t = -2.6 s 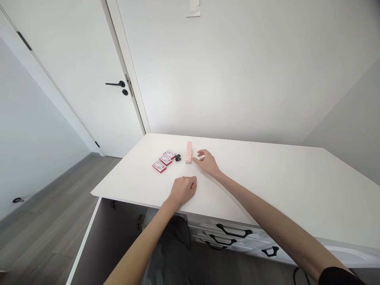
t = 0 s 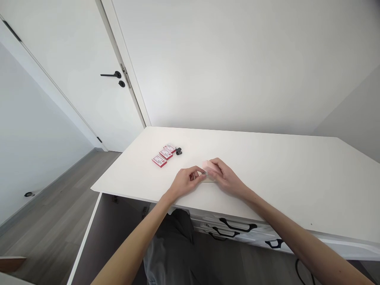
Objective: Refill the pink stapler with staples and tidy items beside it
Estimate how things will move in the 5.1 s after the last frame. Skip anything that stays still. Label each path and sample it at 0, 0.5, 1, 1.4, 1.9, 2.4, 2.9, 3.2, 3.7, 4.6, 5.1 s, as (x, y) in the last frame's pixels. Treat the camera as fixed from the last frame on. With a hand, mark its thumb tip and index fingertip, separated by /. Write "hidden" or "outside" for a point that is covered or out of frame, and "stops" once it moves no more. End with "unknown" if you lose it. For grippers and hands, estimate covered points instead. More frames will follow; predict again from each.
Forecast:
pink stapler: (210, 171) (216, 174) (223, 174) (225, 172) (226, 168) stops
red and white staple box: (159, 161) (159, 161) (159, 161) (159, 161) (159, 159) (161, 164) (179, 165) (197, 177) (213, 190) stops
left hand: (206, 176)/(205, 176) (210, 182)/(207, 178) (208, 181)/(206, 174) (192, 164)/(191, 163) (166, 162)/(158, 153) (169, 168)/(157, 158) (170, 161)/(184, 164) (203, 185)/(194, 170) (224, 204)/(215, 182) (217, 193)/(212, 181) (217, 194)/(212, 183)
right hand: (209, 171)/(208, 168) (221, 171)/(216, 165) (241, 176)/(239, 168) (242, 174)/(241, 168) (242, 173)/(242, 167) (250, 176)/(253, 166) (263, 182)/(266, 175) (265, 182)/(265, 177) (257, 184)/(253, 185) (236, 192)/(234, 195) (236, 196)/(234, 195)

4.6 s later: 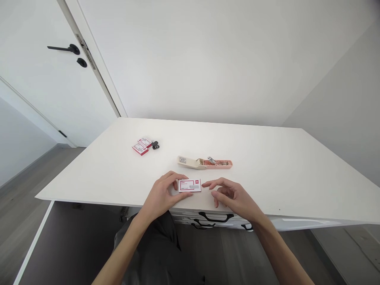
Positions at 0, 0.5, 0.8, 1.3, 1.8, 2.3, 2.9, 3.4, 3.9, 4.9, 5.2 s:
red and white staple box: (189, 185) (189, 186) (189, 188) (190, 191) (192, 187) (194, 179) (199, 176) (197, 182) (196, 178) (183, 184) (137, 167)
left hand: (192, 193)/(188, 180) (193, 194)/(188, 181) (193, 196)/(189, 182) (194, 200)/(190, 186) (190, 192)/(192, 182) (184, 186)/(188, 178) (186, 185)/(186, 177) (187, 187)/(185, 184) (189, 187)/(185, 187) (175, 183)/(174, 181) (130, 165)/(129, 169)
right hand: (211, 191)/(210, 193) (212, 195)/(210, 194) (211, 198)/(209, 195) (208, 200)/(205, 195) (206, 193)/(199, 187) (211, 190)/(202, 183) (215, 188)/(208, 179) (215, 190)/(207, 184) (213, 191)/(208, 171) (214, 191)/(209, 174) (211, 192)/(205, 180)

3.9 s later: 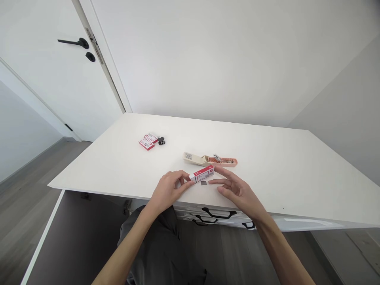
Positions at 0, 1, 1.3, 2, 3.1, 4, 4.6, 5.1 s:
red and white staple box: (202, 173) (189, 178) (144, 160) (140, 156) stops
strip of metal staples: (204, 183) (204, 183) (204, 183) (204, 183) (214, 174) (226, 166) (220, 156) (216, 155)
left hand: (195, 181)/(190, 181) (182, 176)/(181, 175) (138, 158)/(136, 162) (188, 172)/(193, 151) (188, 173)/(191, 159) stops
right hand: (219, 186)/(214, 167) (220, 186)/(215, 170) (217, 186)/(211, 176) (206, 184)/(204, 182) (216, 175)/(215, 175) (231, 165)/(222, 163) (223, 156)/(217, 156) (220, 154)/(215, 155)

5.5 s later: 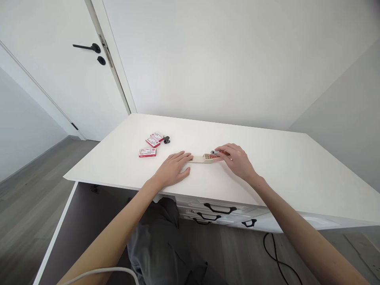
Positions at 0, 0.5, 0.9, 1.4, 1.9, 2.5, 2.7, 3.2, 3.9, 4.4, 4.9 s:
pink stapler: (210, 158) (209, 158) (210, 157) (210, 158) (210, 157) (213, 157) (213, 156) (201, 153) (200, 155) (224, 151) (223, 150)
left hand: (189, 169)/(194, 158) (189, 169)/(194, 158) (189, 168)/(194, 158) (189, 168)/(194, 158) (190, 168)/(194, 158) (189, 168)/(194, 158) (189, 168)/(194, 158) (189, 168)/(193, 155) (185, 165)/(185, 153) (173, 162)/(168, 152) (172, 162)/(160, 150)
right hand: (220, 152)/(215, 153) (220, 152)/(215, 153) (219, 152)/(214, 153) (218, 152)/(213, 153) (224, 156)/(224, 146) (227, 151)/(226, 149) (219, 150)/(218, 150) (199, 152)/(202, 152) (200, 158)/(204, 157) (223, 154)/(226, 149) (223, 151)/(226, 148)

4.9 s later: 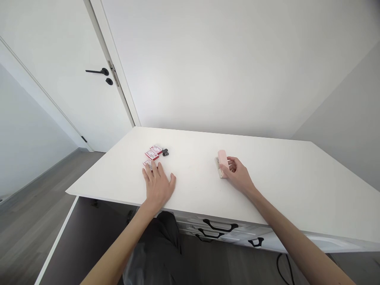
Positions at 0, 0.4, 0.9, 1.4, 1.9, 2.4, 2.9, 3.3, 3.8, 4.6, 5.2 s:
red and white staple box: (150, 165) (177, 168) (211, 170) (212, 173) stops
red and white staple box: (151, 154) (151, 154) (151, 154) (151, 154) (159, 163) (191, 168) (210, 168) stops
left hand: (171, 175)/(160, 164) (189, 188)/(186, 171) (208, 188)/(215, 168) (176, 166)/(177, 155) (163, 167)/(163, 164) (193, 174)/(191, 163) (212, 176)/(213, 157) (207, 178)/(203, 159) (207, 179)/(204, 160) (172, 155)/(172, 154) (171, 155)/(168, 148)

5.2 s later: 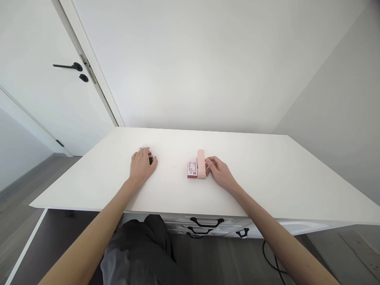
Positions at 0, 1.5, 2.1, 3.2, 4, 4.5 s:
red and white staple box: (145, 152) (161, 172) (157, 185) (184, 166) (193, 166) (193, 166)
left hand: (155, 157)/(152, 150) (163, 177)/(166, 163) (159, 193)/(157, 176) (192, 177)/(185, 161) (200, 181)/(194, 161) (166, 168)/(160, 155)

